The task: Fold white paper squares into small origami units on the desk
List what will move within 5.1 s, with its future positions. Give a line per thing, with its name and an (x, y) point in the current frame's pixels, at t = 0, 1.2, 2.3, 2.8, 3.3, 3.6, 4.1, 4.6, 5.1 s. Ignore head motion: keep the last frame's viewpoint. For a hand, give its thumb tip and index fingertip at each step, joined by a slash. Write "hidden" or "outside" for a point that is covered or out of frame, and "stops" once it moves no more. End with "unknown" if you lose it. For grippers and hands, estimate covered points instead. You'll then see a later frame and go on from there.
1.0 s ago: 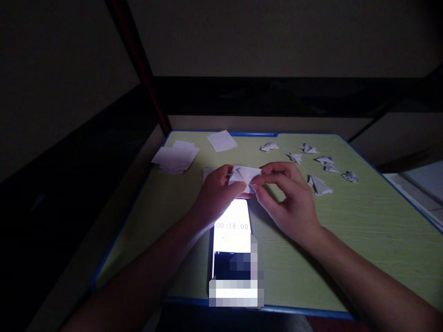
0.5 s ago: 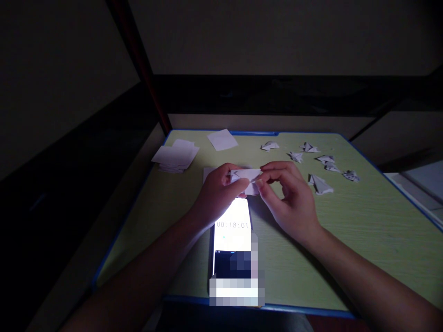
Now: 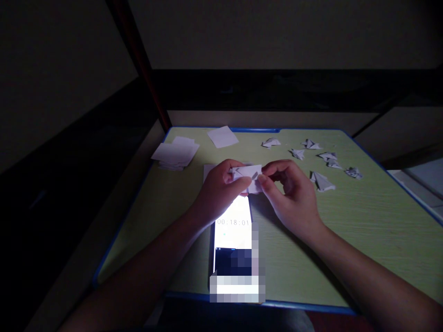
folded white origami paper: (248, 177) (246, 177) (247, 179) (249, 180) (252, 182) (254, 187) (256, 185) (261, 182) (261, 189)
left hand: (252, 181)/(245, 173) (258, 185)/(253, 180) (250, 180)/(251, 179) (250, 181)/(253, 181) (250, 178)/(253, 181) (251, 179)/(252, 183) (250, 176)/(249, 179) (254, 184)/(252, 195) (250, 188)/(251, 194)
right hand: (259, 178)/(264, 176) (259, 182)/(259, 180) (256, 184)/(256, 182) (257, 184)/(258, 185) (257, 184)/(255, 183) (256, 184)/(258, 187) (258, 182)/(259, 182) (265, 172)/(261, 170) (258, 184)/(260, 169)

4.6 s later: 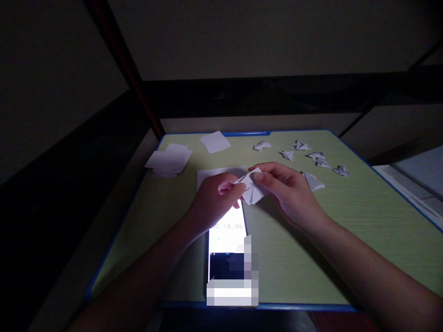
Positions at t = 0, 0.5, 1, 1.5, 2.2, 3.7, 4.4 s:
folded white origami paper: (251, 186) (252, 192) (250, 197) (238, 184) (243, 175) (246, 180) (247, 187)
left hand: (245, 188)/(244, 199) (242, 192)/(243, 198) (249, 192)/(244, 198) (233, 181)/(232, 186) (235, 182)/(242, 174) (246, 187)/(243, 183) (242, 186)/(242, 184)
right hand: (254, 176)/(251, 175) (248, 188)/(250, 174) (251, 185)/(251, 180) (248, 186)/(246, 181) (248, 181)/(247, 183) (254, 180)/(249, 168) (254, 182)/(255, 166)

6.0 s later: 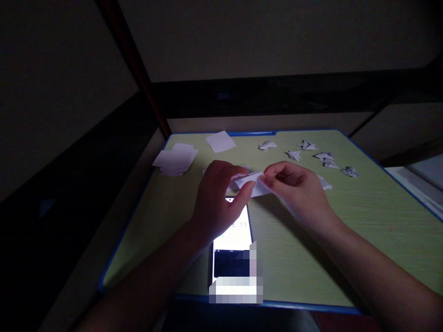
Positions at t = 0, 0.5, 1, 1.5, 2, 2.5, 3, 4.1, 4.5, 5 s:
folded white origami paper: (255, 184) (251, 178) (248, 185) (244, 180) (248, 182) (252, 184) (250, 188) stops
left hand: (250, 186)/(249, 176) (248, 182)/(249, 167) (241, 182)/(244, 169) (233, 175)/(234, 162) (246, 184)/(248, 188) (252, 185)/(249, 187) (252, 186)/(249, 195) (248, 184)/(247, 197) (252, 188)/(252, 194) (248, 191)/(245, 196)
right hand: (258, 180)/(265, 181) (258, 188)/(249, 185) (254, 189)/(252, 180) (251, 187)/(253, 183) (257, 181)/(258, 178) (256, 182)/(258, 175) (256, 183)/(259, 173) (252, 189)/(252, 176) (255, 187)/(255, 180) (255, 187)/(257, 188)

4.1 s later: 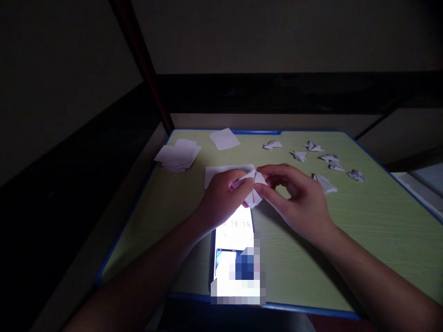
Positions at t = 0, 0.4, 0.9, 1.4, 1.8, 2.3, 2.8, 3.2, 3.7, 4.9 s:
left hand: (254, 182)/(252, 195) (257, 187)/(257, 193) (253, 189)/(249, 195) (257, 187)/(255, 192) (258, 182)/(253, 193) (257, 180)/(250, 197) (257, 181)/(252, 198) (258, 183)/(249, 196) (258, 184)/(244, 198) (258, 184)/(256, 190)
right hand: (258, 188)/(258, 174) (261, 186)/(261, 179) (261, 186)/(263, 187) (264, 186)/(265, 187) (265, 185)/(264, 179) (263, 183)/(261, 185) (264, 183)/(261, 184) (263, 185)/(262, 185) (263, 184)/(262, 184) (264, 181)/(268, 187)

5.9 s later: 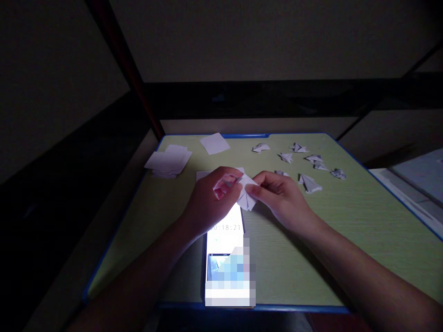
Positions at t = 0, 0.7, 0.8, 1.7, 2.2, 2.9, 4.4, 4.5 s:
left hand: (238, 187)/(241, 181) (236, 187)/(237, 191) (237, 187)/(237, 190) (235, 189)/(236, 190) (236, 189)/(237, 190) (236, 190)/(237, 191) (236, 192)/(242, 185) (238, 191)/(243, 186)
right hand: (245, 187)/(253, 194) (244, 188)/(247, 192) (244, 190)/(245, 191) (250, 190)/(251, 186) (246, 193)/(250, 188) (245, 195)/(240, 189) (248, 186)/(248, 187) (247, 188)/(246, 191)

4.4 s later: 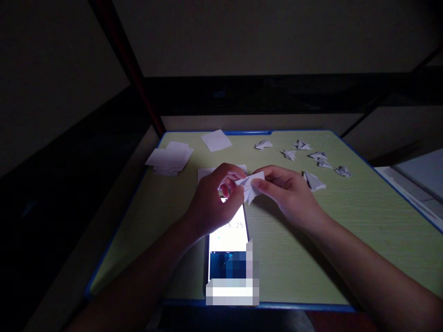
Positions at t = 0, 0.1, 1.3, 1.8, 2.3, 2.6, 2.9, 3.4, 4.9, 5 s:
folded white origami paper: (251, 186) (250, 190) (252, 194) (251, 193) (250, 195) (250, 195) (252, 195) (251, 195) (245, 193) (246, 195)
right hand: (251, 184)/(251, 184) (250, 185)/(249, 188) (247, 191)/(248, 191) (249, 186)/(252, 189) (246, 193)/(247, 192) (252, 181)/(252, 193) (248, 188)/(249, 192) (250, 182)/(253, 192) (255, 189)/(244, 188) (256, 188)/(249, 190)

